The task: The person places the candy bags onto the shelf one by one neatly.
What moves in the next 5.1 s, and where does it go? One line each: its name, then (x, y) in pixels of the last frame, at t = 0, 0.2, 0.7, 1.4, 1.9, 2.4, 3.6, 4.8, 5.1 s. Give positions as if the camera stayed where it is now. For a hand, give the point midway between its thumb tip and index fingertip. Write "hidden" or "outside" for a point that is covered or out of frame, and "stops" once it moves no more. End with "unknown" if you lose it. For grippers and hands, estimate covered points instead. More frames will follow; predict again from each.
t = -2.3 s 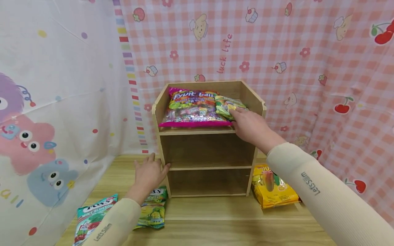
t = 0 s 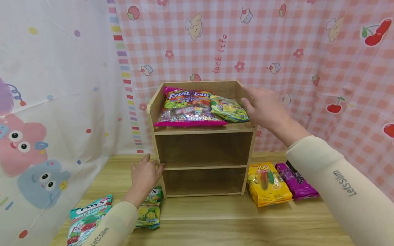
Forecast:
right hand: (239, 94) (257, 88) (273, 131) (273, 174) (274, 186) (273, 188) (274, 188) (273, 181) (274, 180)

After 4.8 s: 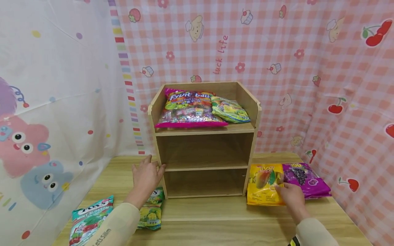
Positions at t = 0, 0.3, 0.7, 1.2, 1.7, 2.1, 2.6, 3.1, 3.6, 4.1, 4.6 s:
yellow mango candy bag: (266, 184) (267, 182) (271, 180) (268, 186) (248, 190) (230, 171) (227, 157) (227, 157) (227, 153) stops
right hand: (274, 182) (275, 181) (279, 183) (273, 192) (257, 194) (241, 173) (239, 157) (229, 168) (223, 163) (214, 181) (211, 176)

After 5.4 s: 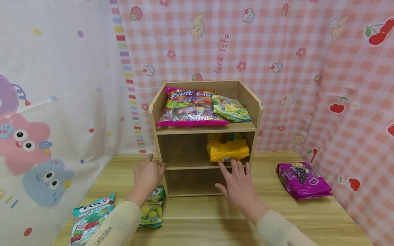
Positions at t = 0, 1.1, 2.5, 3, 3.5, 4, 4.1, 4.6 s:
right hand: (214, 170) (213, 168) (248, 141) stops

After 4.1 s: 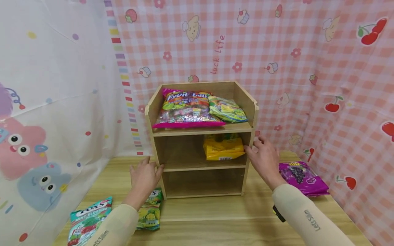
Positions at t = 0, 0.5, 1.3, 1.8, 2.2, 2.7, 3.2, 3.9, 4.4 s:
left hand: (160, 163) (160, 164) (159, 166) (150, 172) (141, 183) (137, 198) (136, 204) (136, 204) (136, 201)

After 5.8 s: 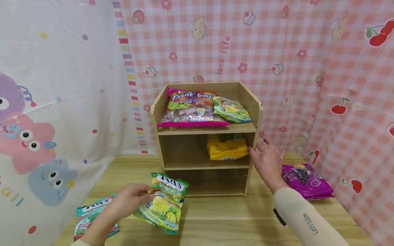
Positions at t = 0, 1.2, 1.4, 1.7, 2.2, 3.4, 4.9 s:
green Fox's candy bag: (163, 203) (183, 165) (184, 164) (184, 164) (184, 162) (184, 153) (184, 150)
left hand: (152, 195) (171, 167) (171, 165) (184, 170) (187, 171) (188, 167) (189, 167)

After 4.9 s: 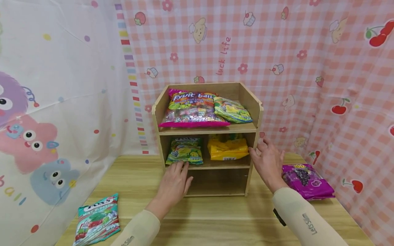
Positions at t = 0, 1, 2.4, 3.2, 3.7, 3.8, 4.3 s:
left hand: (190, 167) (189, 168) (189, 168) (190, 169) (189, 171) (189, 172) (183, 177)
right hand: (248, 145) (248, 146) (247, 160) stops

